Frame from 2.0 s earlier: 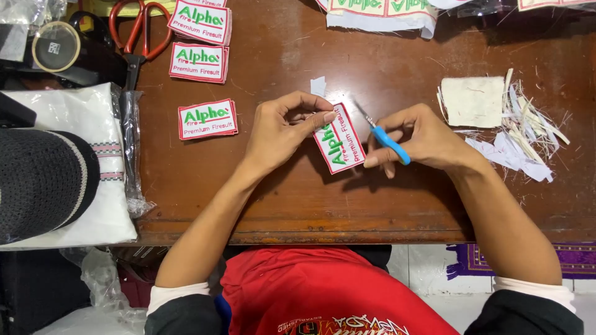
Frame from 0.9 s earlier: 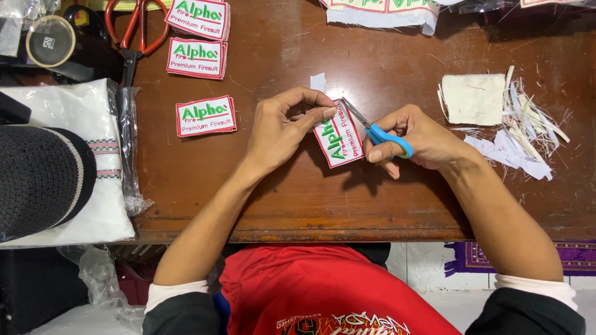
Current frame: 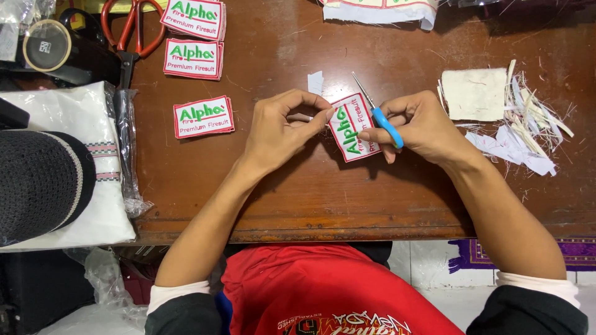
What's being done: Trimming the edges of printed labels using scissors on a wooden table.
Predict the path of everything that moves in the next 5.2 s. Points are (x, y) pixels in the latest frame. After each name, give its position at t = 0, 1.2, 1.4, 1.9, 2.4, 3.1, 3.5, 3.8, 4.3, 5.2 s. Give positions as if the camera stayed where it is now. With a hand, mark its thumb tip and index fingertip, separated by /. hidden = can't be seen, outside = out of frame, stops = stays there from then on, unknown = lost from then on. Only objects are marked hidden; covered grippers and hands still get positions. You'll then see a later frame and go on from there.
white Alpha label with red border: (355, 128) (344, 112) (347, 110) (351, 105) (351, 104) (351, 104) (352, 103) (352, 102) (353, 103) (355, 110)
blue-handled scissors: (377, 113) (377, 128) (359, 140) (356, 129) (357, 126) (359, 124) (357, 126) (357, 127) (357, 128) (419, 86)
left hand: (332, 113)/(328, 105) (320, 95)/(319, 96) (322, 92)/(321, 94) (323, 91)/(323, 94) (326, 93)/(325, 94) (324, 93)/(323, 94) (325, 93)/(324, 94) (325, 91)/(324, 94) (325, 92)/(323, 95) (322, 98)/(325, 100)
right hand: (363, 142)/(374, 140) (364, 160)/(370, 150) (350, 169)/(357, 168) (349, 150)/(353, 162) (352, 144)/(355, 160) (359, 141)/(360, 163) (353, 145)/(356, 163) (349, 147)/(355, 162) (349, 148)/(354, 162) (379, 102)/(398, 94)

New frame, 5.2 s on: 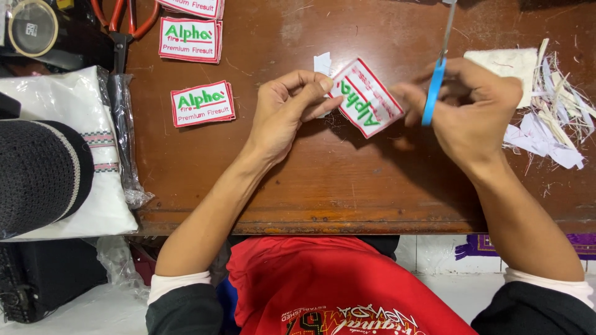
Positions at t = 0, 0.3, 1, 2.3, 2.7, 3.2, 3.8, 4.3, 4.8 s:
white Alpha label with red border: (365, 98) (375, 111) (381, 106) (374, 88) (374, 87) (375, 88) (370, 88) (376, 92) (382, 81)
blue-handled scissors: (439, 71) (419, 73) (424, 66) (396, 125) (371, 121) (371, 120) (372, 130) (422, 71) (434, 64)
left hand: (329, 85)/(332, 86) (341, 96)/(342, 99) (350, 106)/(335, 91) (335, 91)/(335, 86) (337, 87)/(336, 79) (339, 92)/(336, 83) (334, 92)/(330, 85) (340, 97)/(340, 93) (338, 114)/(330, 85)
right hand: (392, 89)/(415, 80) (380, 104)/(394, 86) (385, 91)/(402, 79) (383, 169)/(380, 151) (358, 155)/(367, 154) (357, 152)/(366, 153) (363, 171)/(369, 160) (389, 94)/(403, 97) (397, 86)/(411, 93)

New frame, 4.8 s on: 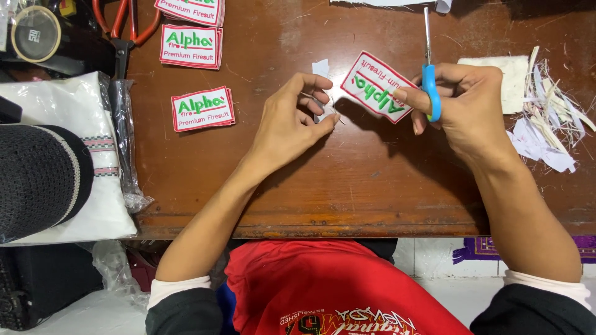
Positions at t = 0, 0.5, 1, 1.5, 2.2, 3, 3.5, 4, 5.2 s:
white Alpha label with red border: (378, 87) (356, 90) (353, 101) (350, 102) (352, 107) (344, 109) (344, 105) (351, 98) (347, 103)
blue-handled scissors: (428, 71) (425, 80) (373, 132) (372, 132) (369, 129) (373, 130) (371, 127) (363, 125) (373, 122)
left hand: (336, 119)/(328, 91) (328, 94)/(329, 78) (333, 100)/(334, 82) (333, 103)/(334, 86) (333, 103)/(335, 88) (329, 100)/(333, 82) (329, 100)/(332, 79) stops
right hand: (393, 91)/(407, 98) (387, 113)/(412, 107) (362, 169)/(368, 162) (362, 170)/(369, 163) (354, 163)/(364, 160) (361, 167)/(373, 164) (359, 161)/(368, 161) (355, 158)/(353, 152) (364, 155)/(360, 148)

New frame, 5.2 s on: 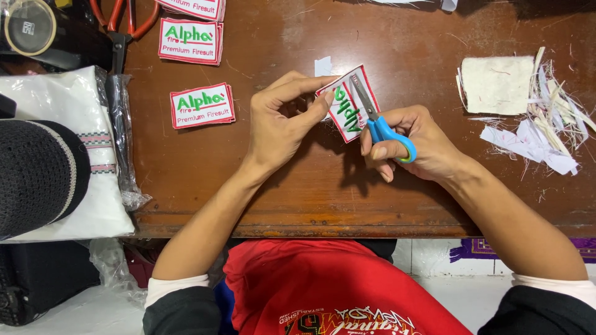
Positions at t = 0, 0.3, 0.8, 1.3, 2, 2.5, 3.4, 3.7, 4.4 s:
blue-handled scissors: (376, 123) (375, 126) (370, 132) (370, 130) (364, 128) (362, 143) (368, 131) stops
right hand: (367, 156)/(363, 149) (365, 162)/(365, 155) (359, 167)/(367, 164) (361, 164)/(370, 163) (356, 159)/(349, 152) (350, 182)/(353, 168) (353, 166)/(358, 157) (353, 173)/(357, 160) (356, 165)/(366, 163)

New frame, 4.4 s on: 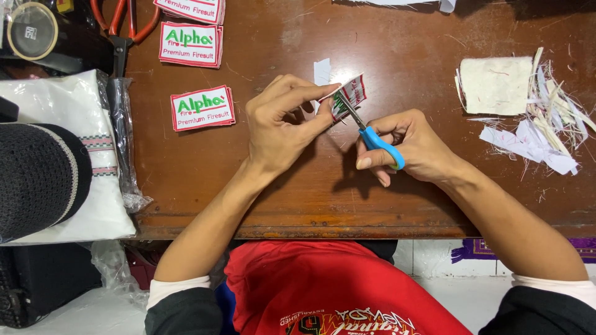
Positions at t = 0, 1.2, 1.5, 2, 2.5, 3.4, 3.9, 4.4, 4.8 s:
white Alpha label with red border: (344, 99) (351, 101) (357, 104) (352, 109) (362, 118) (371, 134) (373, 129) (365, 107) (368, 103)
blue-handled scissors: (367, 132) (365, 133) (360, 134) (374, 126) (434, 85) (401, 110) (401, 109) (408, 132) (373, 133)
left hand: (327, 99)/(332, 86) (330, 99)/(333, 84) (330, 100)/(334, 87) (333, 106)/(337, 94) (339, 105)/(342, 100) (353, 111)/(351, 107) (346, 113)/(346, 109) (334, 100)/(335, 96) (338, 97)/(335, 91)
right hand: (355, 165)/(365, 163) (349, 169)/(354, 158) (341, 171)/(346, 151) (357, 163)/(360, 146) (385, 101)/(407, 90) (370, 122)/(385, 109) (376, 118)/(389, 103) (392, 181)/(389, 157) (363, 165)/(369, 164)

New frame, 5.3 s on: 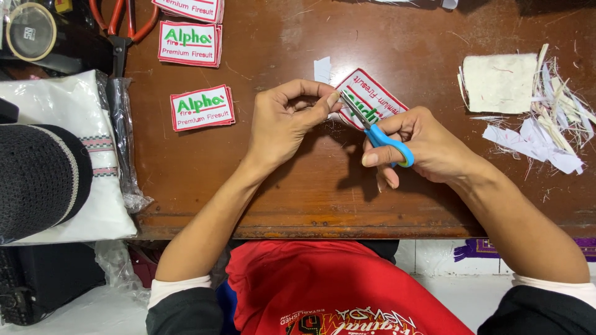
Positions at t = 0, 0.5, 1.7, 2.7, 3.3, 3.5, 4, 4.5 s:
white Alpha label with red border: (370, 102) (368, 98) (365, 108) (360, 116) (365, 103) (365, 105) (364, 101) (368, 115)
blue-handled scissors: (373, 132) (373, 136) (399, 104) (398, 103) (374, 130) (372, 129) (373, 128) (399, 105)
left hand: (339, 99)/(337, 91) (334, 95)/(333, 89) (343, 103)/(337, 98) (338, 105)/(337, 104) (337, 99)/(333, 93) (335, 101)/(333, 92) (335, 99)/(332, 91) (344, 113)/(343, 107)
right hand: (361, 164)/(368, 164) (361, 173)/(370, 168) (376, 128)/(384, 120) (365, 129)/(379, 128) (360, 165)/(369, 163) (360, 162)/(370, 162) (360, 163)/(370, 161) (378, 126)/(389, 128)

